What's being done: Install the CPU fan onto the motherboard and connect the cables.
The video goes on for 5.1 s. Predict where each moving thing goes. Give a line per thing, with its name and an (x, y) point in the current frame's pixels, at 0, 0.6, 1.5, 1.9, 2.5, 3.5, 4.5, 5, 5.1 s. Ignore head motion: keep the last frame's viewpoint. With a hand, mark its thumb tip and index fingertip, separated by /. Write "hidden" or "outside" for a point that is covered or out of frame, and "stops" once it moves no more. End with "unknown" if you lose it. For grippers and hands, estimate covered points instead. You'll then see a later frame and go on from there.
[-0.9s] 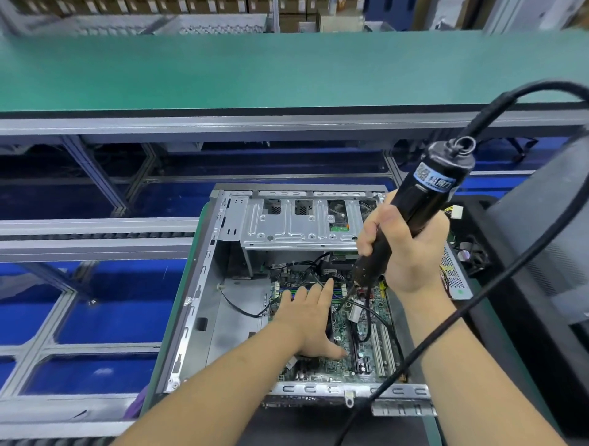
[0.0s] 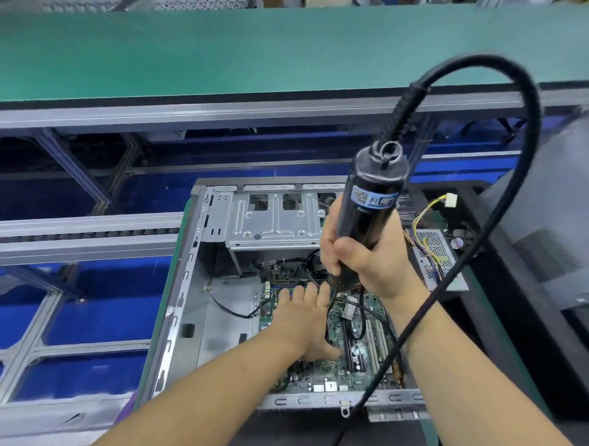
black corded electric screwdriver: (363, 223) (358, 214) (396, 254) (396, 260) (401, 261) (379, 291) (343, 239) hidden hidden
left hand: (341, 349)/(324, 282) (341, 349)/(323, 280) (341, 348)/(326, 279) (341, 348)/(325, 280) (339, 352)/(325, 282) (339, 350)/(313, 301) (331, 160)/(338, 190) outside/(34, 227) outside/(22, 303)
right hand: (320, 224)/(318, 235) (317, 224)/(332, 237) (339, 223)/(352, 248) (326, 221)/(341, 241) (352, 213)/(360, 235) (327, 259)/(341, 270) (326, 178)/(334, 174) unknown

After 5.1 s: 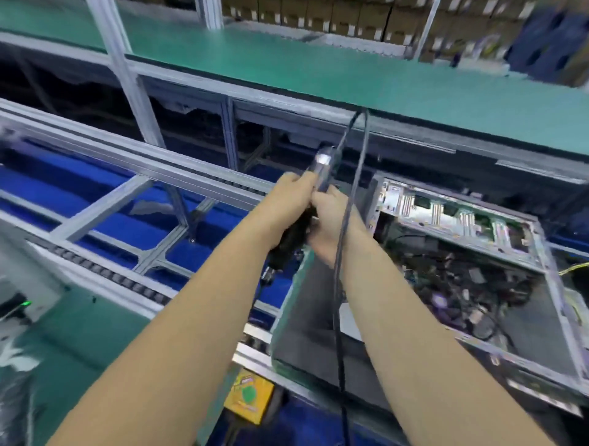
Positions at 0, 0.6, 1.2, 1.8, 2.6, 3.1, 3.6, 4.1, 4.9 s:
black corded electric screwdriver: (300, 219) (142, 343) (93, 404) (142, 372) stops
open metal computer case: (460, 276) (460, 276) (460, 276) (460, 276) (460, 276) (460, 276) (436, 278) (431, 277) (452, 273)
left hand: (317, 176)/(311, 196) (180, 344)/(164, 350) (131, 391)/(117, 385) (236, 345)/(239, 353) (262, 293)/(266, 299) (385, 206)/(368, 209) (368, 218)/(370, 192) (398, 221)/(387, 201) (376, 264)/(372, 246)

